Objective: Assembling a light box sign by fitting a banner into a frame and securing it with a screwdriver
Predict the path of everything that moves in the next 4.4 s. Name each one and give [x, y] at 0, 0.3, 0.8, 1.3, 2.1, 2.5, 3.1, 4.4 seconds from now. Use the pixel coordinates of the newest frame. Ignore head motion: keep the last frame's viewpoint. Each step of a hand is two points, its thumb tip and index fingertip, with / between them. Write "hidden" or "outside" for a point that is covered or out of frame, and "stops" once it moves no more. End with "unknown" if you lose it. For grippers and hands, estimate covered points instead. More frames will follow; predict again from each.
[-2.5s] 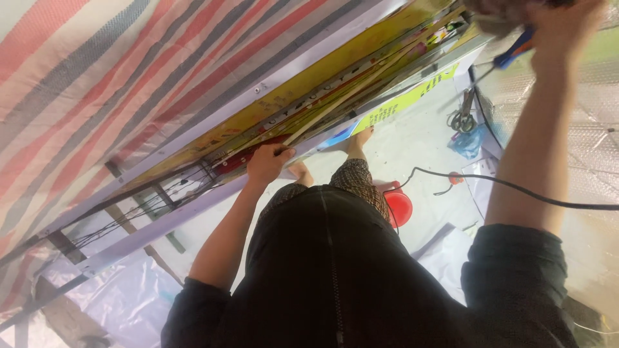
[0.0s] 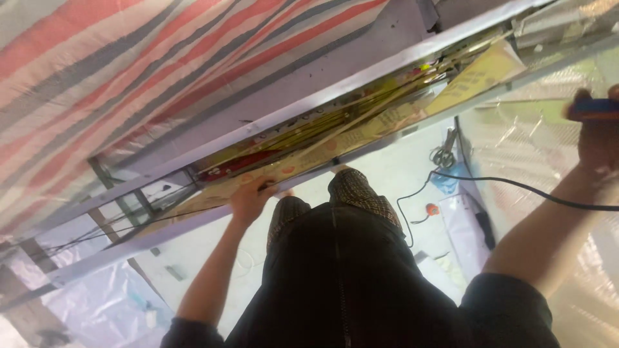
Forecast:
blue and orange screwdriver: [590, 109] [391, 120] [297, 171] [294, 179] [293, 160] stops
green printed banner: [358, 133] [342, 164] [347, 170] [344, 168] [348, 164] [349, 164] [349, 165] [345, 166]
left hand: [276, 188]/[273, 180] [279, 183]/[274, 178] [276, 188]/[275, 180] [279, 191]/[273, 190] [279, 182]/[276, 179] [278, 183]/[276, 175] [274, 200]/[276, 181] [266, 189]/[254, 194]
right hand: outside [390, 148]/[396, 143] [300, 181]/[299, 171] [295, 183]/[297, 179] [292, 178]/[304, 173] stops

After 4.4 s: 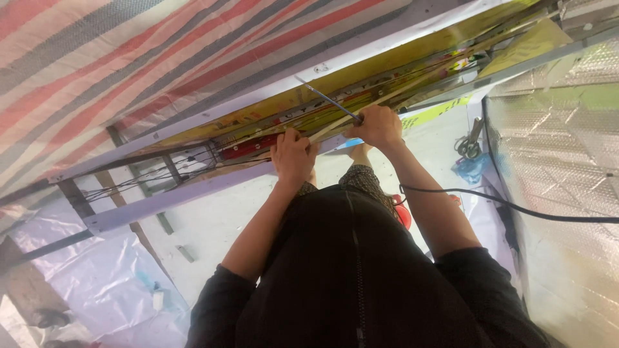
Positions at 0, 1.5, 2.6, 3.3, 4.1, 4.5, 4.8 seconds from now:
blue and orange screwdriver: [346, 112] [350, 110] [347, 112] [459, 282] [508, 218] [485, 183] hidden
green printed banner: [404, 122] [408, 121] [412, 130] [394, 138] [431, 101] [382, 69] [354, 56]
left hand: [317, 146]/[305, 151] [331, 144]/[330, 135] [341, 140]/[335, 140] [316, 134]/[308, 131] [423, 144]/[423, 133] [398, 155]/[401, 148] [377, 153]/[371, 150]
right hand: [346, 134]/[358, 129] [347, 135]/[364, 130] [345, 134]/[356, 125] [454, 276]/[451, 281] [504, 220]/[501, 215] [481, 181]/[476, 180] unknown

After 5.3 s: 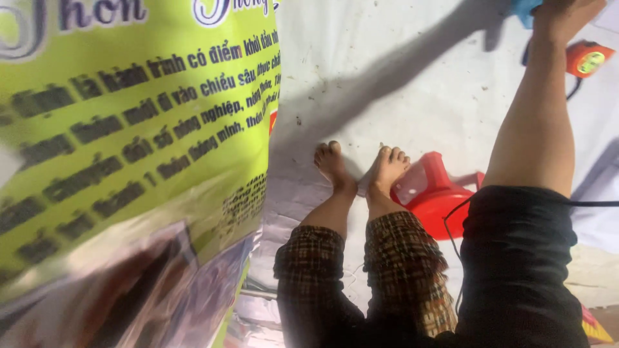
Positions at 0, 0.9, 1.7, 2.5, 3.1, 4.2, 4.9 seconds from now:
green printed banner: [135, 164] [179, 308] outside outside outside outside outside
left hand: [333, 150]/[330, 145] outside outside outside outside outside outside
right hand: outside/[548, 6] outside outside outside outside outside outside

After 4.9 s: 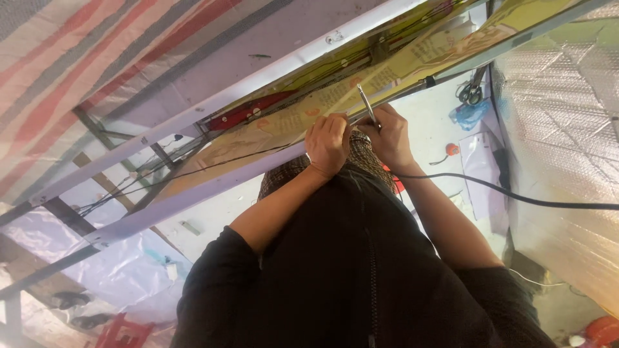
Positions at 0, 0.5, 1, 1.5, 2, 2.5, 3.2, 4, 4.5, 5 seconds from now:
blue and orange screwdriver: [371, 114] [365, 102] [358, 101] [359, 95] [366, 104] [363, 100] [395, 136] [543, 142] [444, 158] [438, 160]
green printed banner: [353, 93] [354, 96] [361, 91] [360, 85] [361, 86] [369, 82] [402, 99] [410, 107] [420, 105] [419, 106]
left hand: [351, 120]/[344, 131] [351, 119]/[345, 129] [346, 123]/[342, 124] [345, 119]/[342, 121] [348, 122]/[342, 122] [347, 118]/[350, 117] [349, 123]/[352, 115] [345, 121]/[354, 116] stops
right hand: [360, 125]/[361, 124] [356, 123]/[362, 122] [356, 122]/[365, 118] [353, 116]/[357, 118] [358, 123]/[370, 116] [358, 121]/[366, 115] [373, 136]/[378, 111] [543, 151]/[581, 146] [445, 156]/[469, 148] [439, 157]/[464, 152]

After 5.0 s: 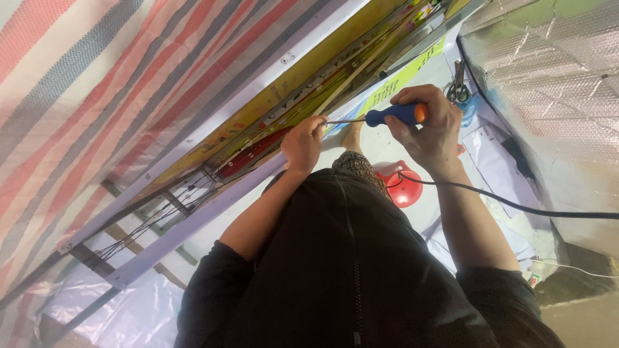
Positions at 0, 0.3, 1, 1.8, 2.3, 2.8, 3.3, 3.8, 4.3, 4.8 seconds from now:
blue and orange screwdriver: [384, 117] [382, 117] [382, 117] [382, 120] [380, 120] [373, 123] [367, 119] stops
green printed banner: [381, 95] [379, 94] [379, 95] [379, 95] [380, 95] [382, 93] [390, 79] [383, 85] [388, 82] [395, 77]
right hand: [383, 114]/[403, 103] [384, 114]/[403, 102] [386, 115]/[405, 103] [386, 118]/[405, 107] [381, 130]/[406, 103] [379, 133]/[391, 112] [367, 135]/[371, 105] [379, 122]/[383, 100] [367, 131]/[364, 113] [370, 133]/[364, 104]

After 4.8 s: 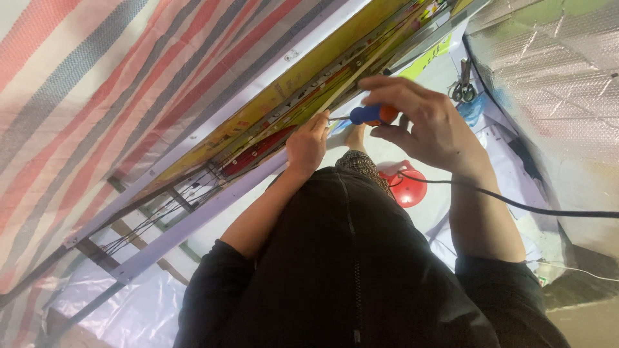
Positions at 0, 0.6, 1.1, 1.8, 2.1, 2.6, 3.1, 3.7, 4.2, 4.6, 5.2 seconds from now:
blue and orange screwdriver: [366, 115] [365, 115] [366, 115] [366, 116] [365, 117] [363, 118] [363, 120] [361, 117] [350, 118] [354, 121] [355, 125]
green printed banner: [399, 74] [397, 77] [398, 72] [395, 78] [396, 78] [394, 80] [387, 86] [381, 84] [373, 81] [373, 84] [358, 105]
left hand: [327, 129]/[329, 111] [327, 128]/[330, 111] [327, 127]/[328, 111] [326, 128]/[328, 111] [327, 127]/[327, 110] [327, 127]/[328, 111] [326, 127]/[327, 112] [306, 149]/[304, 129] [313, 148]/[314, 126] [320, 152]/[324, 121] [260, 174]/[262, 166]
right hand: [371, 129]/[364, 99] [371, 126]/[366, 106] [376, 129]/[371, 110] [371, 131]/[379, 103] [371, 132]/[378, 104] [364, 134]/[367, 109] [367, 138]/[356, 117] [374, 128]/[365, 110] [362, 132]/[353, 109] [358, 138]/[364, 113] [366, 139]/[366, 115]

